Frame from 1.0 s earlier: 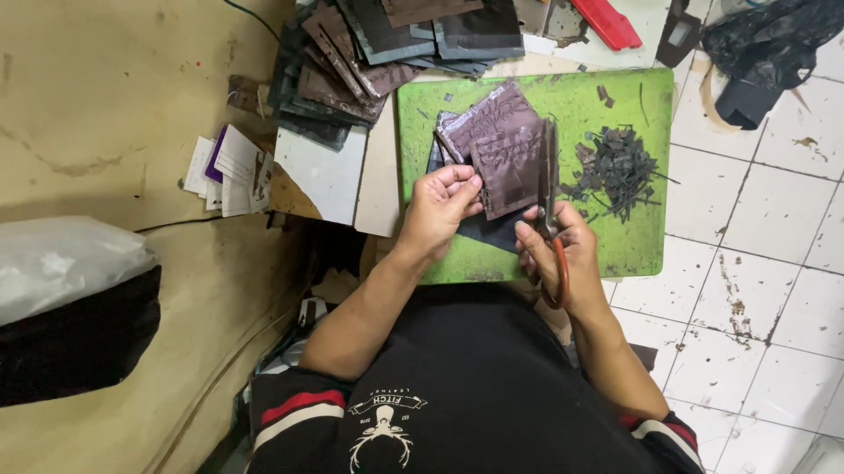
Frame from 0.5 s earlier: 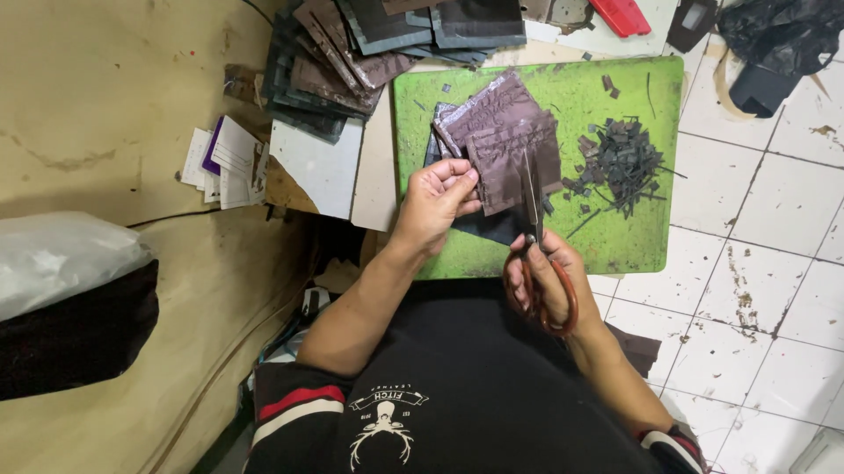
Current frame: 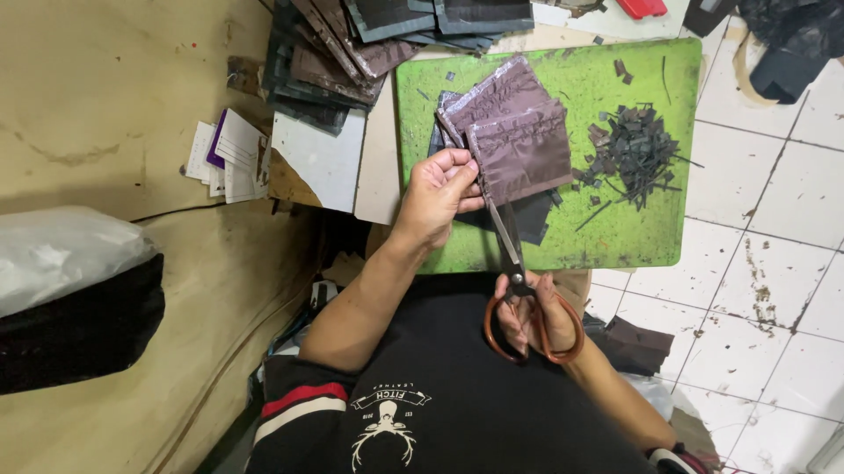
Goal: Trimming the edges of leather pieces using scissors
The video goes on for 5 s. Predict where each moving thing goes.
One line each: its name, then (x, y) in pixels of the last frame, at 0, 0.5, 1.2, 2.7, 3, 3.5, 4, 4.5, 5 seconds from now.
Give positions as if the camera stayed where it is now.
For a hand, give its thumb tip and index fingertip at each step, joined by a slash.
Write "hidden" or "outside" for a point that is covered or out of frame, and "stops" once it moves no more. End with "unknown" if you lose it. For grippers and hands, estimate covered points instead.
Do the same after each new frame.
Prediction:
scissors with red-brown handles: (516, 274) (514, 268) (511, 260) (513, 256) (510, 256) (510, 255) stops
right hand: (549, 274)/(495, 289) (545, 262)/(494, 280) (536, 255)/(489, 275) (539, 250)/(489, 276) (535, 251)/(490, 276) (536, 250)/(489, 276) (532, 243)/(489, 267) stops

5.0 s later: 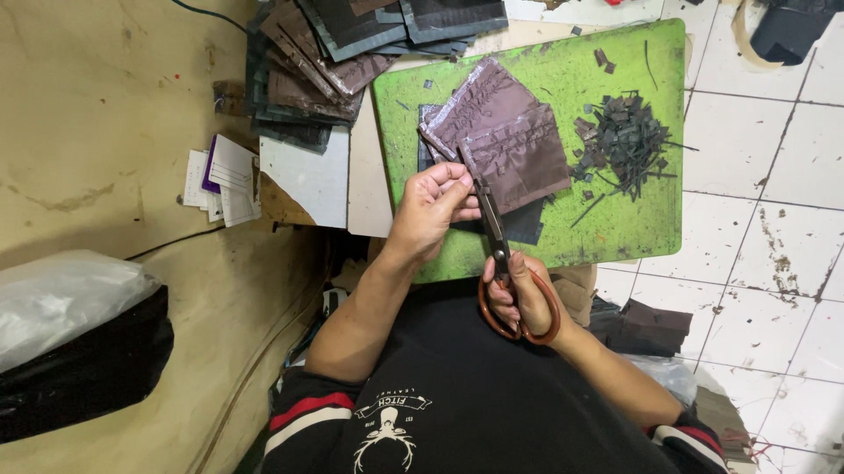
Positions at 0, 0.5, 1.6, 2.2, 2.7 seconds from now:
scissors with red-brown handles: (500, 254) (501, 250) (501, 252) (511, 251) (520, 255)
right hand: (515, 247)/(484, 276) (522, 243)/(480, 271) (515, 247)/(485, 275) (534, 247)/(494, 272) (541, 252)/(502, 279)

